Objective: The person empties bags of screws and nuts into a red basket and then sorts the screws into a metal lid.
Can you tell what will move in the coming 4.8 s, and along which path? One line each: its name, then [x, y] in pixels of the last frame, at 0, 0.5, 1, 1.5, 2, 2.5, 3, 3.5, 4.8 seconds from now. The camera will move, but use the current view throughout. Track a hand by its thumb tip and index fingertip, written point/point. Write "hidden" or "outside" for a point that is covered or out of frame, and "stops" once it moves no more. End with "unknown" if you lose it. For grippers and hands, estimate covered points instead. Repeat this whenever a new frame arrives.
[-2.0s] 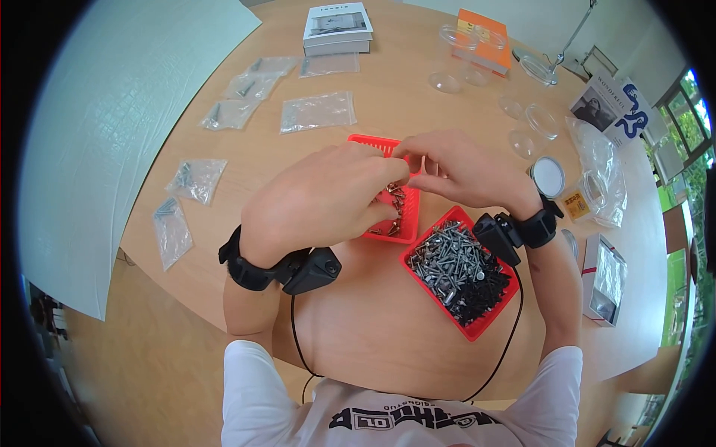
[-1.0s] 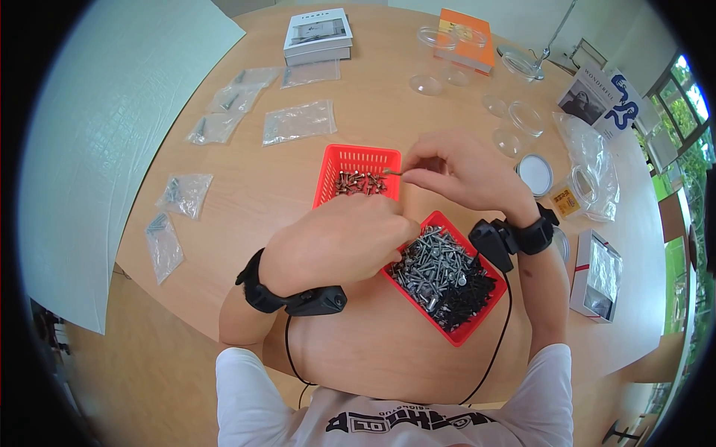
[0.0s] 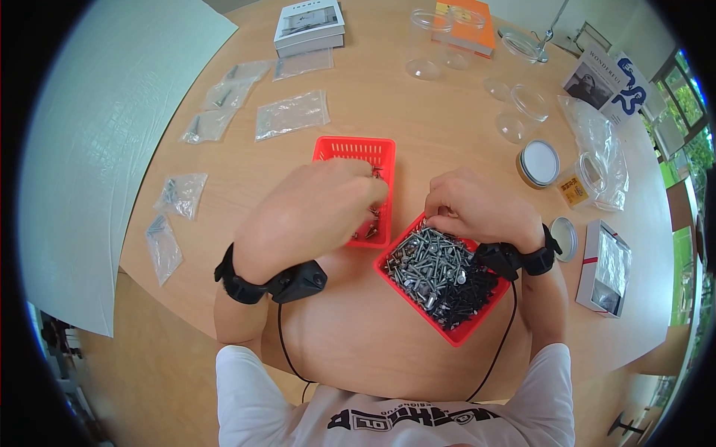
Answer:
copper screw: hidden hidden hidden hidden [432, 221] [379, 176] hidden hidden hidden
left hand: [363, 215]/[367, 208] [398, 244]/[407, 243] [349, 198]/[349, 186] [389, 249]/[390, 248] [388, 251]/[390, 247] [394, 255]/[394, 251] [331, 198]/[329, 189] [389, 252]/[391, 237] [385, 261]/[386, 257]
right hand: [431, 223]/[436, 217] [433, 222]/[434, 215] [430, 223]/[439, 214] [436, 218]/[440, 217] [439, 211]/[446, 205] [383, 170]/[395, 164] [439, 164]/[441, 153] [481, 240]/[476, 229] [439, 300]/[431, 285]

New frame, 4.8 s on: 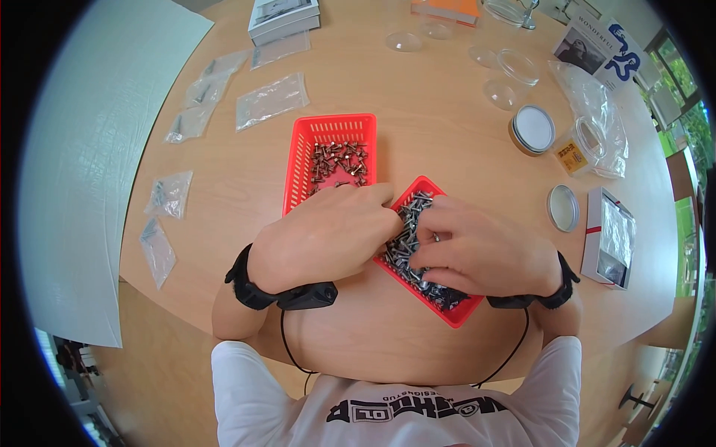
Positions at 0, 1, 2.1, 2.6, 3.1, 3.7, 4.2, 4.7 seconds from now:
left hand: [372, 241]/[373, 237] [381, 229]/[381, 229] [319, 184]/[322, 173] [340, 197]/[340, 188] [364, 241]/[364, 241] [361, 249]/[361, 245] [366, 261]/[363, 242] [371, 264]/[366, 247]
right hand: [432, 280]/[423, 264] [456, 262]/[452, 249] [403, 192]/[409, 179] [445, 136]/[444, 127] [446, 136]/[445, 131] [412, 190]/[404, 175] [420, 188]/[415, 174] [420, 195]/[416, 185]

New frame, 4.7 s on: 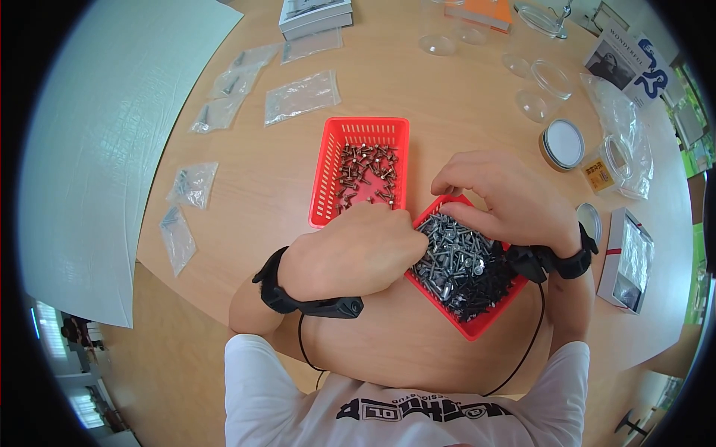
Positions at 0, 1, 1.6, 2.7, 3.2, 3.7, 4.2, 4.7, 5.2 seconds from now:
left hand: [394, 272]/[391, 255] [401, 266]/[395, 261] [411, 268]/[400, 259] [394, 238]/[386, 230] [345, 165]/[335, 158] [352, 162]/[347, 148] [352, 180]/[346, 168] [402, 240]/[404, 231] [406, 239]/[424, 216]
right hand: [450, 208]/[447, 198] [452, 207]/[445, 191] [452, 203]/[446, 188] [461, 204]/[455, 188] [463, 199]/[456, 187] [461, 202]/[458, 185] [454, 254]/[438, 228] [467, 278]/[455, 257] [501, 237]/[493, 215]

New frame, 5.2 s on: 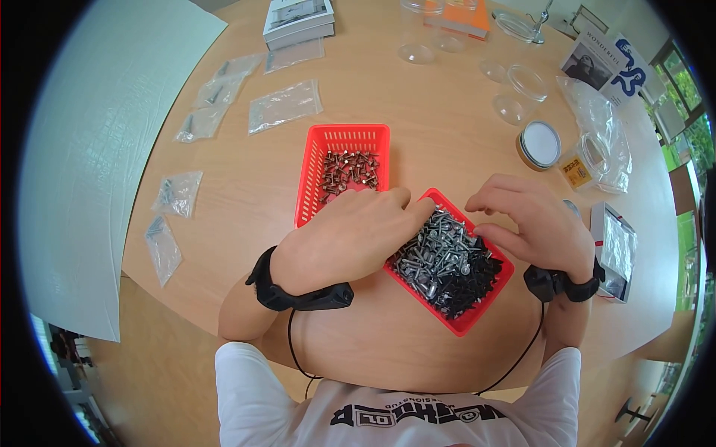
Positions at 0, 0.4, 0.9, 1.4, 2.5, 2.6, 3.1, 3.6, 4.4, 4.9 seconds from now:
left hand: [390, 239]/[407, 217] [393, 250]/[403, 239] [394, 248]/[396, 237] [399, 242]/[408, 225] [381, 218]/[392, 201] [395, 232]/[412, 208] [403, 239]/[414, 221] [414, 249]/[419, 236] [412, 232]/[419, 222] [386, 244]/[401, 228]
right hand: [482, 232]/[473, 212] [471, 230]/[462, 213] [470, 232]/[462, 213] [471, 231]/[463, 212] [468, 231]/[461, 212] [466, 235]/[458, 214] [452, 243]/[446, 220] [495, 239]/[480, 218] [468, 239]/[454, 219] [472, 241]/[455, 217]

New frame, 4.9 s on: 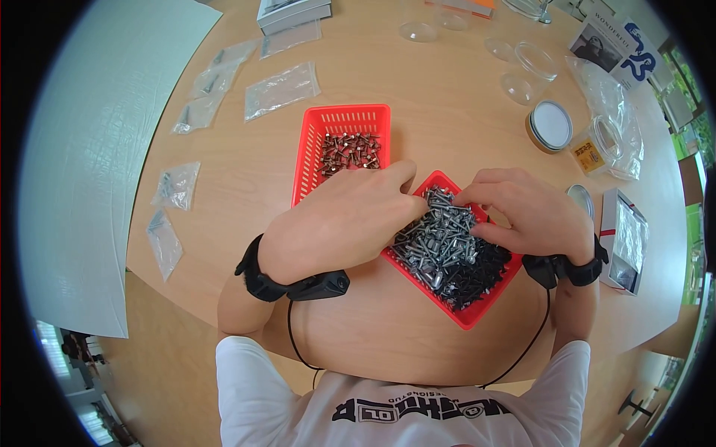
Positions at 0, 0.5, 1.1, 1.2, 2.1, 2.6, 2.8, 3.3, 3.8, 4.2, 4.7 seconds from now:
red basket of silver and black screws: [451, 250] [451, 250] [451, 250] [451, 250] [451, 250] [451, 250] [451, 250] [457, 251] [486, 194] stops
round metal lid: [580, 206] [580, 206] [580, 206] [580, 206] [561, 243] [547, 265] [534, 284] [533, 281] [533, 281] [493, 285] [450, 271]
left hand: [388, 232]/[403, 214] [402, 227]/[422, 208] [406, 231]/[427, 223] [407, 235]/[426, 227] [411, 210]/[418, 198] [434, 250]/[443, 238] [427, 260]/[437, 250] [438, 245]/[446, 234] [473, 195]/[476, 185] [478, 214]/[484, 202] [474, 199]/[489, 188]
right hand: [480, 229]/[461, 202] [474, 228]/[462, 200] [451, 243]/[450, 232] [451, 244]/[451, 232] [585, 217]/[588, 204] [544, 268]/[543, 254] [544, 281]/[546, 262] [507, 307]/[506, 292] [553, 253]/[557, 229] [521, 298]/[527, 271] [535, 223]/[533, 197]

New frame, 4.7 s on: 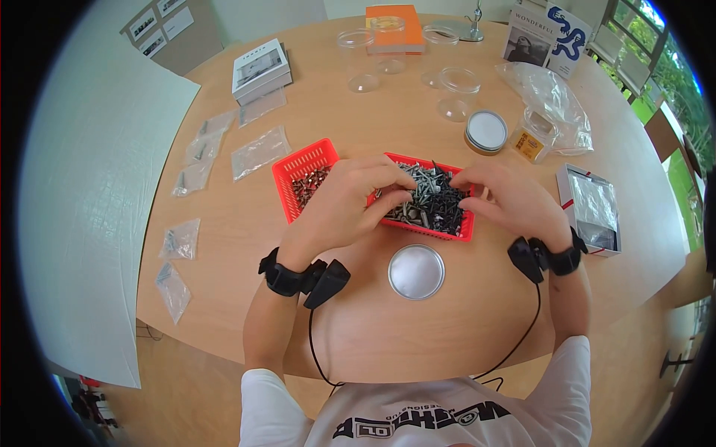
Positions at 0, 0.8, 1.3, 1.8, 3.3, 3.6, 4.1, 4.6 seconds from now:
thin silver screw: hidden [404, 242] [409, 260] [412, 276] stops
thick silver bolt: hidden hidden hidden hidden [417, 161] [428, 225] [420, 263] [419, 261]
left hand: [402, 197]/[410, 186] [406, 233]/[411, 224] [404, 259]/[403, 259] [380, 188]/[382, 173] [380, 176]/[388, 171] [383, 204]/[387, 197] [388, 199]/[393, 190] [392, 207]/[397, 195]
right hand: [466, 206]/[459, 187] [443, 181]/[439, 172] [434, 189]/[426, 177] [428, 191]/[421, 183] [423, 165]/[419, 164] [436, 223]/[429, 216] [432, 263]/[426, 254] [434, 200]/[430, 190]

